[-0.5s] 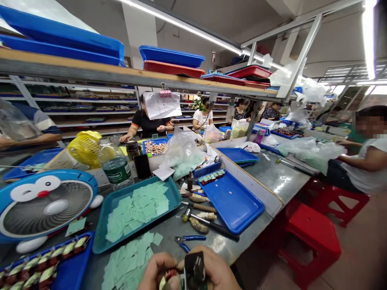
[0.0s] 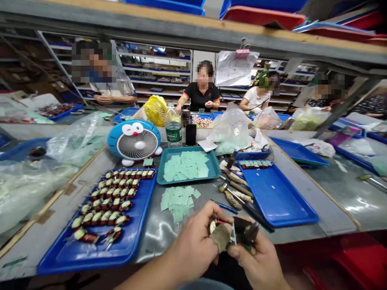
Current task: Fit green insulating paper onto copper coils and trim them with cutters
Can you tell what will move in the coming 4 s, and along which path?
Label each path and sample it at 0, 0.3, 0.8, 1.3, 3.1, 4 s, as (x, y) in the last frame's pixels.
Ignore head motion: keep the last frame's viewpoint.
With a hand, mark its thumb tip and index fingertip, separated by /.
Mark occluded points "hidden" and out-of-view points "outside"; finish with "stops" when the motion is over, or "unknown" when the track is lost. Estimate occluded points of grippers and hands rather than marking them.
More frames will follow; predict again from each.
copper coil with green insulating piece: (221, 229) (227, 237) (225, 237) (230, 250) (193, 219) (207, 246)
pliers with worn taped handles: (249, 234) (262, 244) (254, 241) (255, 238) (230, 245) (234, 234)
left hand: (228, 224)/(225, 225) (231, 231)/(229, 232) (220, 242)/(224, 233) (236, 271)/(235, 241) (189, 212)/(194, 209) (213, 248)/(209, 248)
right hand: (228, 248)/(227, 224) (232, 258)/(234, 232) (226, 259)/(226, 235) (237, 264)/(228, 237) (210, 260)/(209, 231) (216, 253)/(213, 231)

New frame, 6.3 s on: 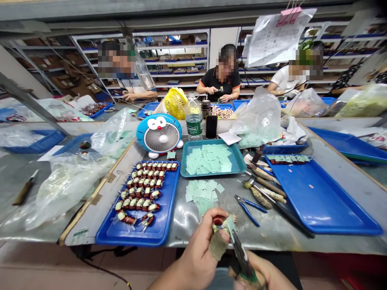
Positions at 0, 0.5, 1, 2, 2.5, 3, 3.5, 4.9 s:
copper coil with green insulating piece: (222, 225) (224, 226) (233, 233) (240, 235) (239, 238) (242, 243) (244, 235) (259, 251)
pliers with worn taped handles: hidden (267, 236) (270, 247) (279, 231) (267, 229) (286, 238) (288, 238) (294, 240)
left hand: (224, 232)/(227, 219) (232, 231)/(228, 221) (244, 238)/(240, 229) (250, 256)/(250, 252) (248, 253)/(249, 255) (251, 266)/(247, 236) (260, 271)/(255, 239) outside/(264, 257)

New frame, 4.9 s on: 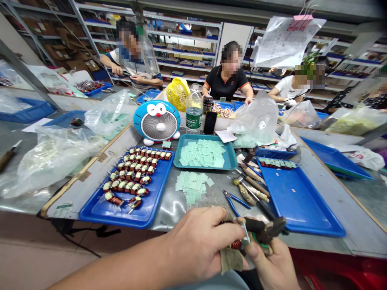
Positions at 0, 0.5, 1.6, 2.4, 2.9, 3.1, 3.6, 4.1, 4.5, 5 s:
copper coil with green insulating piece: (238, 237) (233, 230) (234, 225) (224, 220) (227, 221) (225, 219) (228, 226) (227, 230) (222, 226) (222, 228)
pliers with worn taped handles: (270, 231) (274, 235) (261, 227) (249, 222) (249, 230) (247, 220) (252, 229) (246, 236) (240, 232) (238, 236)
left hand: (257, 277)/(242, 241) (254, 267)/(240, 224) (237, 245)/(241, 221) (229, 238)/(225, 210) (226, 219)/(228, 212) (232, 227)/(231, 213) (227, 210)/(226, 227) (229, 214)/(227, 229) (222, 209)/(223, 226) (221, 215)/(223, 228)
right hand: (243, 246)/(237, 223) (244, 244)/(241, 219) (242, 238)/(233, 221) (232, 232)/(230, 214) (232, 233)/(232, 214) (235, 227)/(229, 215) (232, 236)/(233, 217) (229, 238)/(230, 222) (225, 234)/(225, 216) (223, 237)/(225, 218)

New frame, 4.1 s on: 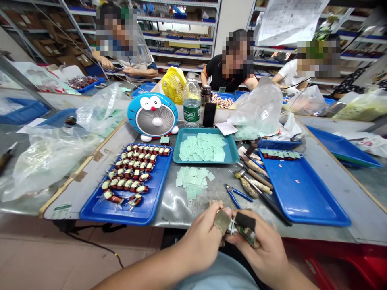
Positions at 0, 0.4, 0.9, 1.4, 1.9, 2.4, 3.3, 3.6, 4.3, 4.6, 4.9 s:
copper coil with green insulating piece: (228, 228) (223, 225) (223, 226) (212, 205) (215, 210) (218, 212) (215, 203) (214, 202) (209, 200) (215, 211) (218, 215)
pliers with worn taped handles: (249, 234) (242, 230) (240, 234) (235, 236) (231, 221) (231, 222) (230, 220) (229, 218) (236, 226) (237, 228) (243, 231)
left hand: (230, 212)/(229, 227) (222, 207)/(224, 225) (222, 214)/(224, 226) (210, 197)/(214, 206) (218, 209)/(219, 213) (221, 211)/(221, 217) (219, 201)/(217, 209) (219, 200)/(216, 208) (211, 208)/(210, 189) (220, 227)/(216, 203) (220, 232)/(218, 205)
right hand: (230, 237)/(232, 220) (226, 233)/(226, 215) (224, 235)/(226, 216) (236, 263)/(224, 244) (226, 238)/(223, 221) (222, 238)/(220, 223) (223, 236)/(223, 228) (223, 233)/(222, 228) (230, 235)/(231, 214) (236, 236)/(232, 211) (239, 238)/(234, 214)

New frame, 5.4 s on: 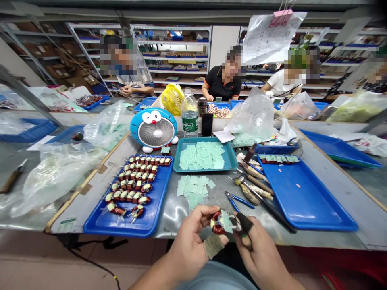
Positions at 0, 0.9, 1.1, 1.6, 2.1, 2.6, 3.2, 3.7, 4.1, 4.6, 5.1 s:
copper coil with green insulating piece: (220, 222) (220, 219) (220, 222) (218, 222) (214, 214) (214, 216) (213, 211) (212, 210) (208, 205) (213, 204) (222, 224)
pliers with worn taped handles: (242, 231) (235, 231) (234, 234) (233, 235) (230, 229) (230, 229) (228, 227) (228, 225) (222, 216) (238, 237) (245, 228)
left hand: (226, 240)/(219, 214) (225, 219)/(224, 228) (225, 221)/(225, 228) (222, 219)/(223, 230) (217, 211)/(216, 222) (218, 213)/(218, 223) (217, 208)/(215, 218) (216, 207)/(215, 216) (212, 203)/(211, 212) (206, 206)/(214, 199) (227, 239)/(224, 212)
right hand: (241, 237)/(237, 215) (227, 247)/(227, 242) (226, 249)/(226, 242) (226, 255)/(228, 255) (222, 244)/(225, 241) (224, 247)/(225, 242) (225, 247)/(224, 243) (222, 240)/(224, 238) (222, 227)/(225, 229) (230, 250)/(235, 247) (248, 236)/(241, 212)

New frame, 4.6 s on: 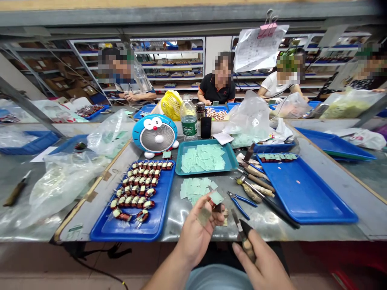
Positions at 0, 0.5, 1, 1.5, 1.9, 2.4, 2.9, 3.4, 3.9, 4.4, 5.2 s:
copper coil with green insulating piece: (215, 202) (225, 221) (222, 217) (222, 216) (208, 209) (204, 213) (217, 220) (216, 220) (222, 224) (228, 223) (229, 222)
pliers with worn taped handles: (242, 235) (248, 224) (250, 228) (249, 228) (254, 233) (253, 234) (237, 231) (237, 229) (244, 236) (246, 233) (247, 232)
left hand: (209, 204)/(216, 198) (231, 235)/(226, 210) (227, 230)/(225, 208) (226, 229)/(225, 205) (200, 198)/(211, 191) (202, 199)/(209, 195) (208, 206)/(215, 208) (210, 214)/(221, 210) (216, 215)/(229, 215) (223, 223)/(225, 212) (230, 225)/(227, 213)
right hand: (235, 248)/(240, 245) (251, 232)/(243, 210) (249, 230)/(242, 208) (250, 232)/(241, 211) (242, 245)/(240, 225) (241, 248)/(239, 232) (224, 233)/(227, 211) (222, 230)/(228, 207) (231, 236)/(233, 216) (231, 235)/(234, 217) (234, 233)/(234, 214)

